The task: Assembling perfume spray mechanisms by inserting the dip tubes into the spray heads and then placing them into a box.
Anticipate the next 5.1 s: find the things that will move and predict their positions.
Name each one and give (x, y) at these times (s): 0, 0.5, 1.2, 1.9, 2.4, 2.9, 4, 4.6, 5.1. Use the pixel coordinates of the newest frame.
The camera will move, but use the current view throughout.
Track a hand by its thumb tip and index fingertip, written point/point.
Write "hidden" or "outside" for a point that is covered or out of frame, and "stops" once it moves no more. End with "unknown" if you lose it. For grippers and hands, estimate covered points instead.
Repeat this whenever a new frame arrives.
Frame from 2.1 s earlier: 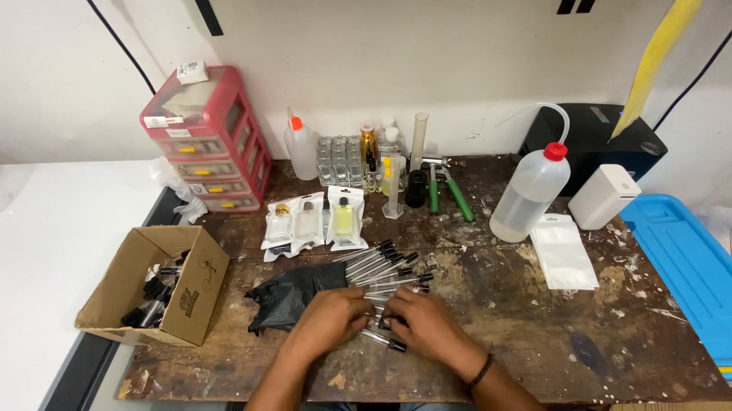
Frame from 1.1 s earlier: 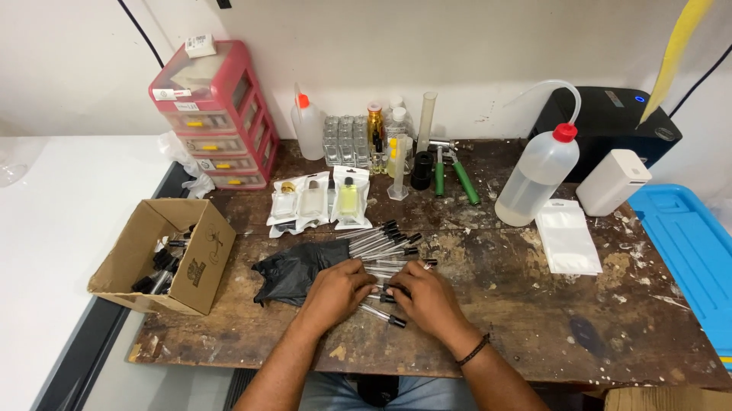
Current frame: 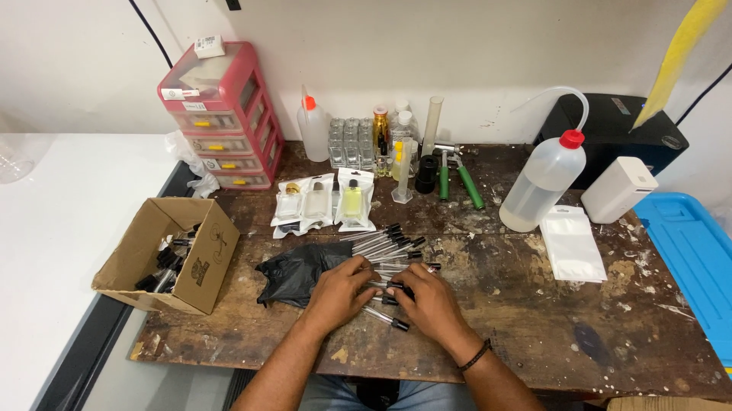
right hand: (393, 289)/(394, 281) (393, 285)/(394, 278) (405, 279)/(400, 270) (405, 282)/(402, 274) (409, 276)/(406, 269) (402, 276)/(398, 276) (392, 302)/(391, 293) (390, 296)/(391, 289) (393, 284)/(395, 280)

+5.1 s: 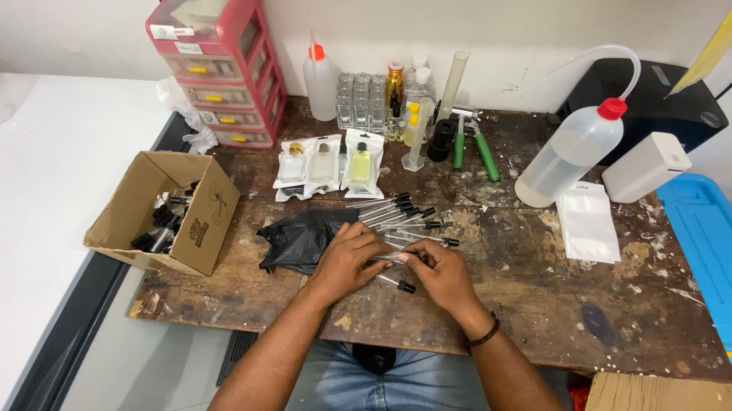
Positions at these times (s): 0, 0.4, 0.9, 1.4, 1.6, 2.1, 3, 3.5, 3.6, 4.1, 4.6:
glass spray vial with black cap: hidden hidden hidden hidden hidden hidden (417, 224) (413, 201) (412, 201) (414, 202) (404, 198)
left hand: (390, 261)/(381, 258) (388, 254)/(392, 249) (380, 245)/(386, 241) (386, 250)/(390, 242) (387, 253)/(389, 247) (384, 252)/(384, 249) (387, 214)/(385, 195) (413, 206)/(416, 194) (414, 207)/(416, 194) (412, 204)/(412, 195) (397, 195)/(400, 199)
right hand: (402, 258)/(404, 253) (400, 260)/(405, 235) (420, 249)/(420, 242) (412, 253)/(410, 244) (408, 252)/(408, 245) (409, 261)/(409, 254) (444, 239)/(446, 227) (430, 207)/(433, 190) (430, 206)/(431, 190) (426, 213)/(433, 180) (443, 203)/(444, 193)

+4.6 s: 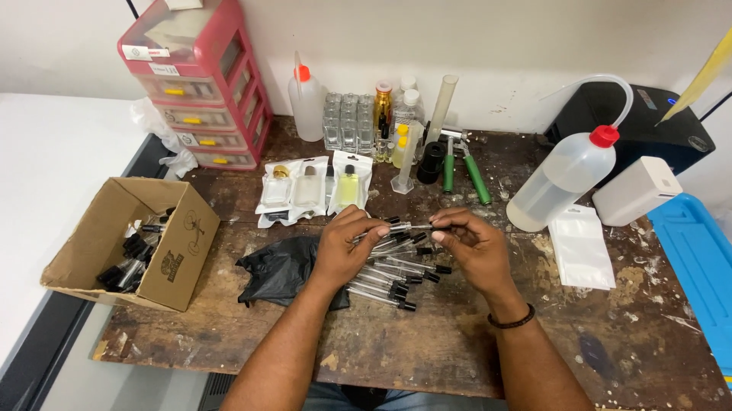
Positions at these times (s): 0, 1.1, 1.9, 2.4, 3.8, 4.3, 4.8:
glass spray vial with black cap: (393, 229) (402, 233) (396, 228) (394, 234) (394, 249) (403, 260) (403, 260)
left hand: (386, 226)/(389, 230) (399, 237)/(399, 225) (393, 233)/(391, 223) (389, 243)/(388, 231) (382, 263)/(379, 255) (382, 262)/(379, 256) (377, 327)/(380, 308)
right hand: (435, 234)/(435, 224) (425, 239)/(426, 223) (432, 228)/(430, 210) (417, 240)/(412, 225) (412, 252)/(407, 246) (439, 296)/(438, 284) (424, 293)/(418, 281)

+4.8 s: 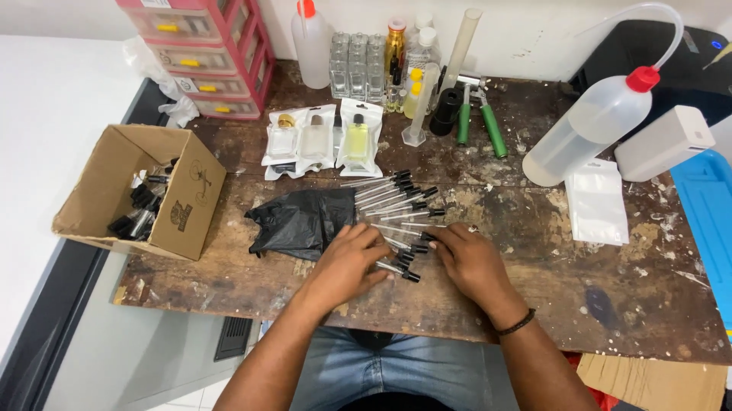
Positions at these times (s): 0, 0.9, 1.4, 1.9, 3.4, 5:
left hand: (384, 277)/(388, 259) (373, 264)/(355, 216) (378, 252)/(356, 213) (379, 252)/(360, 216) (378, 255)/(377, 219) (370, 260)/(365, 220)
right hand: (432, 245)/(426, 234) (396, 265)/(407, 203) (394, 254)/(402, 190) (389, 251)/(395, 195) (391, 256)/(401, 190) (397, 255)/(401, 190)

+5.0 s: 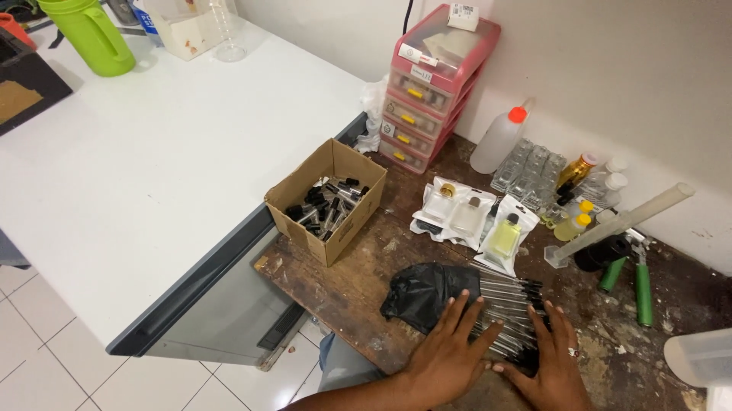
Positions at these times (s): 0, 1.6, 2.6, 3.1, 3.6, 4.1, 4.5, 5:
cardboard box of vials: (327, 202) (327, 202) (327, 202) (327, 202) (327, 202) (333, 186) (329, 190) (353, 191)
right hand: (498, 364)/(530, 306) (515, 358)/(540, 307) (498, 358)/(531, 309) (502, 363)/(531, 306) (500, 361)/(530, 303) (393, 240)/(390, 212) (373, 209)/(358, 179) (393, 222)/(392, 210)

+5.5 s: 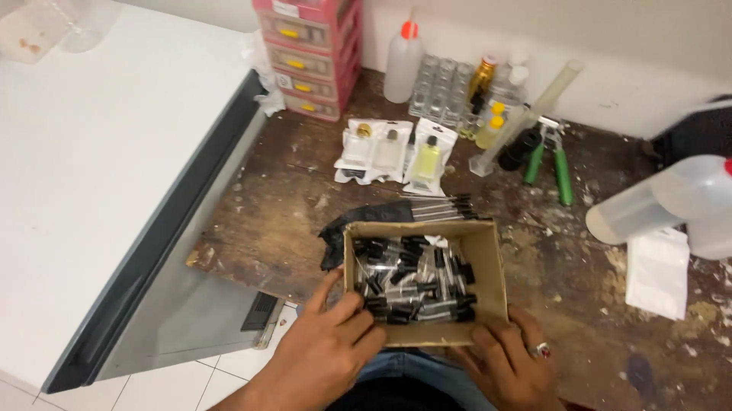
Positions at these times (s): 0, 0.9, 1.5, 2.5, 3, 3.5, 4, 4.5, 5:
cardboard box of vials: (423, 283) (454, 306) (455, 309) (455, 309) (455, 309) (455, 309) (455, 310) (544, 269) (613, 240)
black plastic bag: (357, 221) (357, 221) (394, 224) (391, 219) (392, 218) (386, 212) stops
bunch of black-capped glass vials: (438, 209) (438, 209) (452, 226) (437, 226) (438, 225) (448, 229) stops
left hand: (378, 330)/(371, 337) (426, 357)/(422, 343) (377, 265)/(393, 214) (381, 241)/(404, 204) (393, 235)/(403, 211) (375, 248)/(392, 219) (391, 346)/(400, 248) (453, 305)/(465, 192) (519, 241)/(582, 170)
right hand: (449, 346)/(475, 332) (467, 372)/(496, 338) (501, 255)/(490, 203) (448, 254)/(437, 208) (446, 248)/(442, 209) (475, 247)/(470, 205) (516, 393)/(519, 278) (582, 362)/(636, 249) (605, 315)/(713, 264)

